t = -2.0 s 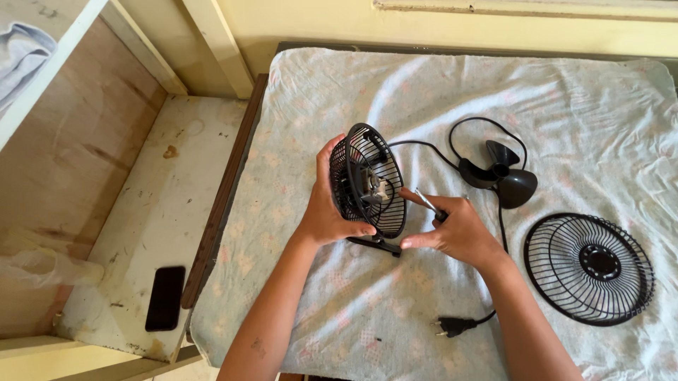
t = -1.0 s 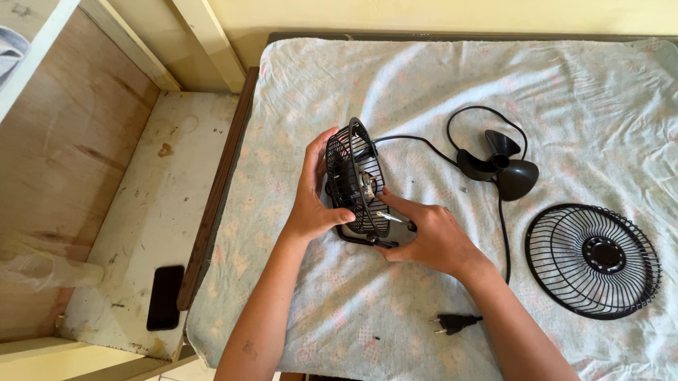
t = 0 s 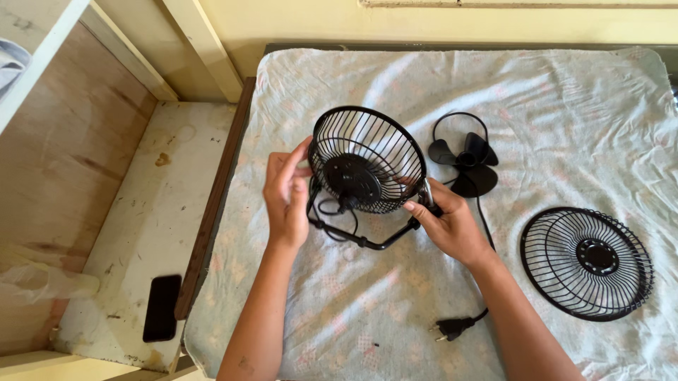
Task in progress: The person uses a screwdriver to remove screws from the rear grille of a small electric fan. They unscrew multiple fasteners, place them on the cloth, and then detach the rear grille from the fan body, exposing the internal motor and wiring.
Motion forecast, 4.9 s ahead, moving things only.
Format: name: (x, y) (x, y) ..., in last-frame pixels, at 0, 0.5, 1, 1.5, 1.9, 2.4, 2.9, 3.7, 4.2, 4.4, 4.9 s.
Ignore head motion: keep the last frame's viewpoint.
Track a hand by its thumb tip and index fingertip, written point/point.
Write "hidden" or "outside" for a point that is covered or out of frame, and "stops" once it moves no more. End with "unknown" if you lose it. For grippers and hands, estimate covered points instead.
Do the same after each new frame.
small black fan body with rear grille and stand: (363, 171) (370, 178) (366, 190) (362, 186) (371, 186) (383, 196) (386, 204) (389, 202) (392, 203) (393, 201) (394, 181)
black-handled screwdriver: (431, 202) (439, 202) (438, 208) (438, 200) (448, 192) (473, 192) (472, 196) (474, 196) (473, 193) (478, 190) (481, 192)
left hand: (297, 179)/(309, 139) (316, 162)/(315, 153) (324, 175)/(321, 151) (321, 177)/(318, 155) (337, 187)/(330, 170) (347, 193)/(345, 169) (333, 180)/(352, 195) (330, 168)/(314, 204) (332, 171)/(323, 212) (333, 173)/(328, 214) (332, 170)/(333, 210)
right hand: (403, 206)/(400, 190) (414, 210)/(409, 200) (412, 220)/(405, 194) (417, 209)/(411, 191) (430, 194)/(421, 174) (447, 194)/(435, 173) (447, 176)/(430, 188) (452, 173)/(449, 205) (453, 170)/(437, 192) (455, 170)/(444, 170) (449, 171)/(450, 163)

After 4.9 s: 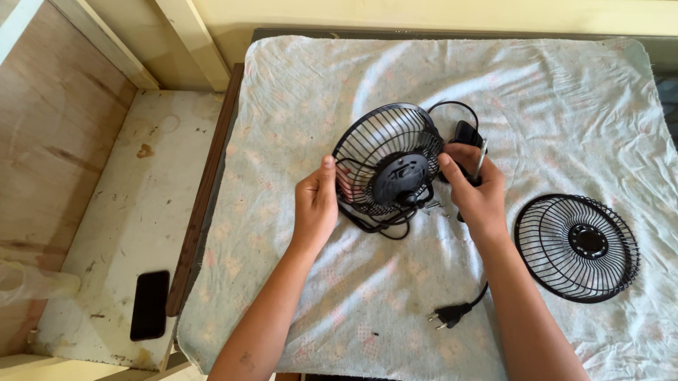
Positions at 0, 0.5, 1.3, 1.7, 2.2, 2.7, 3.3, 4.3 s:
black-handled screwdriver: (476, 179) (463, 183) (466, 168) (458, 193) (448, 197) (446, 195) (442, 200) (426, 182)
left hand: (328, 160)/(330, 200) (325, 163)/(330, 201) (375, 188)/(350, 156) (368, 179)/(348, 139) (387, 143)/(400, 135) (381, 140)/(399, 128) (384, 140)/(404, 138) (379, 141)/(405, 138)
right hand: (444, 158)/(444, 151) (433, 169)/(435, 143) (456, 179)/(455, 151) (455, 204)/(450, 178) (443, 206)/(438, 184) (440, 201)/(429, 183) (443, 189)/(416, 196) (448, 217)/(432, 173)

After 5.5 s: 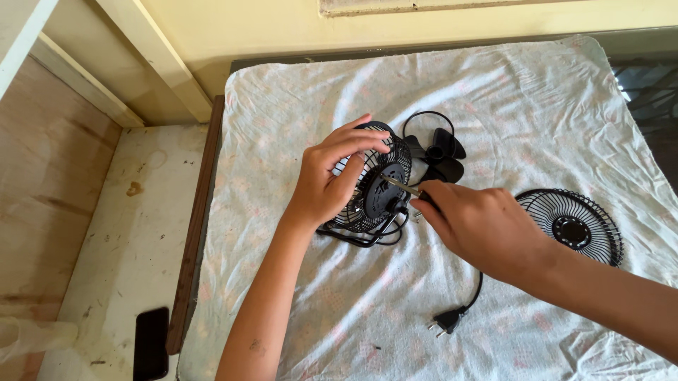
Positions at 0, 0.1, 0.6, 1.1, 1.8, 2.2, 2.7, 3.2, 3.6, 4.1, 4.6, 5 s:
black-handled screwdriver: (420, 194) (419, 193) (428, 203) (427, 202) (430, 198) (429, 200) (417, 194) (431, 200) (419, 193) (432, 200) stops
right hand: (417, 207)/(436, 201) (422, 214)/(439, 200) (419, 236)/(405, 181) (432, 188)/(411, 226) (421, 214)/(432, 178) (433, 192)/(417, 223) (442, 215)/(425, 188) (430, 208)/(432, 209) (453, 211)/(427, 188) (439, 207)/(441, 206) (436, 209)/(435, 189) (431, 213)/(444, 205)

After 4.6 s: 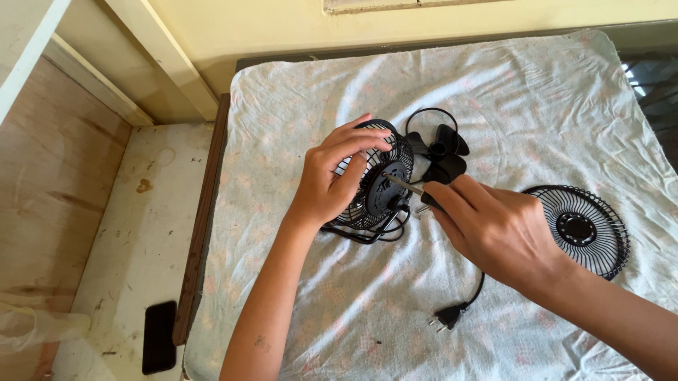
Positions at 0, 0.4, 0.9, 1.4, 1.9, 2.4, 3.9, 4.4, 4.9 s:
right hand: (436, 206)/(435, 186) (431, 211)/(445, 202) (426, 205)/(442, 185) (433, 196)/(425, 223) (430, 216)/(425, 177) (433, 210)/(427, 183) (433, 207)/(430, 200) (421, 216)/(439, 188) (432, 213)/(434, 192)

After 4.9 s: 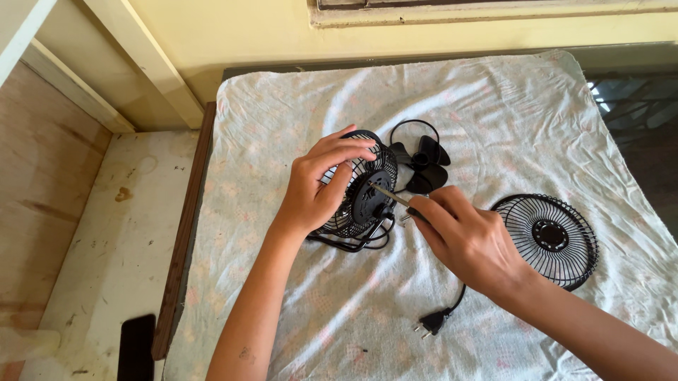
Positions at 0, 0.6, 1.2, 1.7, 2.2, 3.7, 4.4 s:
black-handled screwdriver: (410, 206) (415, 207) (417, 208) (408, 199) (402, 183) (451, 214) (412, 248)
right hand: (416, 221)/(417, 201) (414, 218)/(428, 198) (417, 221)/(432, 203) (394, 205)/(405, 186) (376, 191)/(382, 188) (439, 213)/(448, 203) (404, 252)/(404, 235)

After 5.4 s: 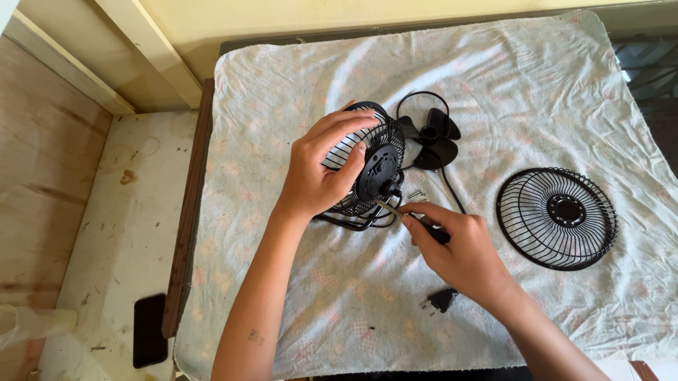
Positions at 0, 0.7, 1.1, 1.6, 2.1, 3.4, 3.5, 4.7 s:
right hand: (408, 224)/(404, 208) (417, 208)/(395, 230) (413, 217)/(396, 234) (407, 230)/(405, 206) (408, 214)/(392, 228) (419, 208)/(393, 225) (418, 210)/(393, 226) (421, 201)/(420, 229)

